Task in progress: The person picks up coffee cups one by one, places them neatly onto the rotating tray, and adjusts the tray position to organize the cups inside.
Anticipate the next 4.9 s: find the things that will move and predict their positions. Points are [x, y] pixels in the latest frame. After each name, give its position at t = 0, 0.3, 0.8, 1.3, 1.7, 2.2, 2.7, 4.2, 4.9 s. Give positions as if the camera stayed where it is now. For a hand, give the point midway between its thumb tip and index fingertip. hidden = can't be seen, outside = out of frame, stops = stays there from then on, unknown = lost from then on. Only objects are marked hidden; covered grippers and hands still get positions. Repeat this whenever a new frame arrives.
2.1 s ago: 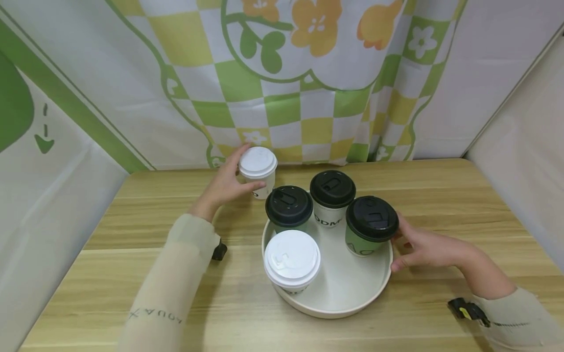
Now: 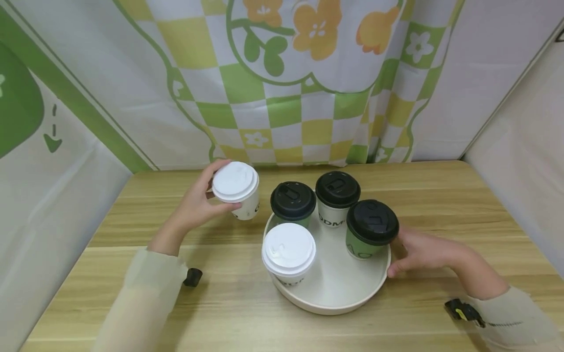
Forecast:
white paper coffee cup with white lid: [238, 191] [235, 198] [230, 205] [231, 210] [229, 210] [224, 213] [226, 215] [226, 218] [223, 221]
left hand: [229, 183] [226, 191] [221, 198] [221, 203] [219, 204] [216, 206] [217, 207] [217, 210] [213, 213]
right hand: [368, 243] [366, 245] [366, 246] [361, 253] [373, 246] [372, 217] [368, 216] [375, 239] [366, 219]

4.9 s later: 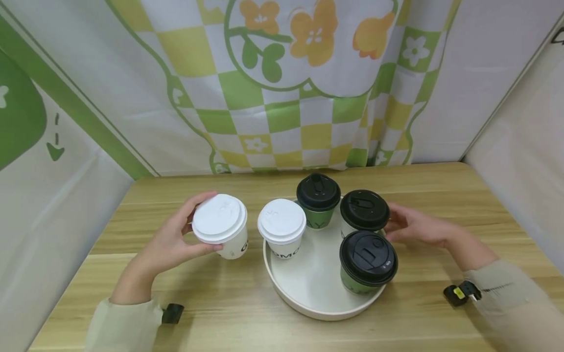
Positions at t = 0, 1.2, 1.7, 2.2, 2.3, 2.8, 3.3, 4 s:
white paper coffee cup with white lid: [223, 226] [232, 232] [244, 236] [272, 251] [278, 254] [304, 259] [305, 269] [305, 272]
left hand: [213, 218] [223, 225] [235, 230] [262, 243] [269, 246] [295, 255] [296, 263] [295, 264]

